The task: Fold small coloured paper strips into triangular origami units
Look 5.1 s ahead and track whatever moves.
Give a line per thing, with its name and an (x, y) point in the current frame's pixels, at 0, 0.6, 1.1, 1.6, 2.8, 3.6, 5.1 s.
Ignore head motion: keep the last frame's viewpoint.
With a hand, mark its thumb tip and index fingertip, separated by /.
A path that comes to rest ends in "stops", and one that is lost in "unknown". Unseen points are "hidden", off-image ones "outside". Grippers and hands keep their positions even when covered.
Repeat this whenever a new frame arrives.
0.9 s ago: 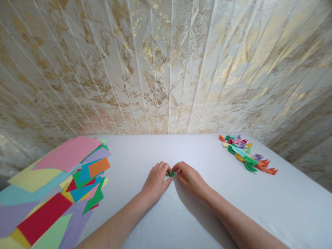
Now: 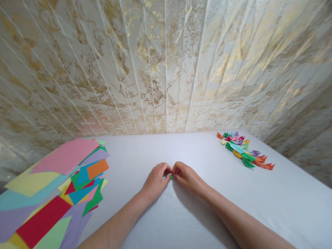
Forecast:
small green folded paper: (171, 176) (170, 175) (173, 172) (172, 173) (172, 170) stops
left hand: (169, 175)/(172, 175) (169, 170)/(169, 170) (170, 171)/(171, 170) (170, 170)/(174, 169) (171, 170)/(174, 165) (170, 169)/(173, 164) (167, 172)/(169, 172)
right hand: (177, 175)/(174, 175) (175, 174)/(172, 173) (176, 170)/(173, 170) (176, 170)/(175, 170) (176, 170)/(175, 169) (177, 172)/(173, 173) (173, 174)/(170, 172)

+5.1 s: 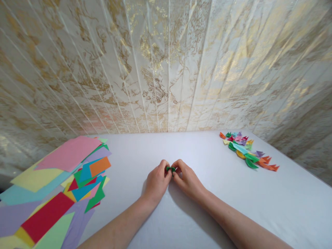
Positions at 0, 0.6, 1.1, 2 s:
right hand: (175, 173)/(172, 171) (176, 164)/(175, 171) (173, 169)/(174, 170) (176, 172)/(174, 173)

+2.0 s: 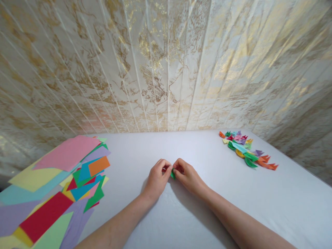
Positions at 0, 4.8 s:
right hand: (175, 171)/(174, 172) (169, 155)/(169, 154)

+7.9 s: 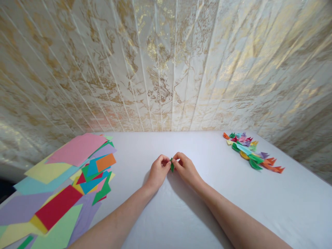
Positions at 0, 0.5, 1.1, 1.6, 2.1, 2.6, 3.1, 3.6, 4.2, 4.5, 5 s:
small green folded paper: (172, 165) (174, 166) (174, 163) (173, 163) (172, 160) (173, 160) (175, 160) (168, 156) stops
left hand: (171, 162)/(170, 163) (173, 165)/(172, 161) (174, 162)/(173, 166) (173, 160)/(172, 166) (174, 160)/(172, 165) (176, 164)/(173, 169) (177, 166)/(174, 171) (171, 160)/(168, 162) (171, 168)/(174, 164) (170, 160)/(167, 160) (169, 158)/(168, 161)
right hand: (173, 160)/(173, 164) (173, 158)/(175, 163) (173, 156)/(174, 156) (172, 157)/(175, 161) (172, 158)/(175, 163) (172, 158)/(176, 163) (176, 153)/(178, 161) (176, 153)/(177, 158) (172, 160)/(172, 161) (172, 158)/(171, 163) (172, 160)/(173, 158)

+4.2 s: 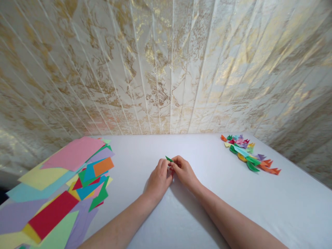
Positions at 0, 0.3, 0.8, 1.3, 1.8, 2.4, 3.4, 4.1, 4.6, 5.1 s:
left hand: (170, 172)/(173, 168) (168, 164)/(166, 163) (167, 162)/(166, 164) (168, 163)/(166, 165) (166, 162)/(166, 162) (167, 164)/(167, 163) (166, 165)/(168, 161) stops

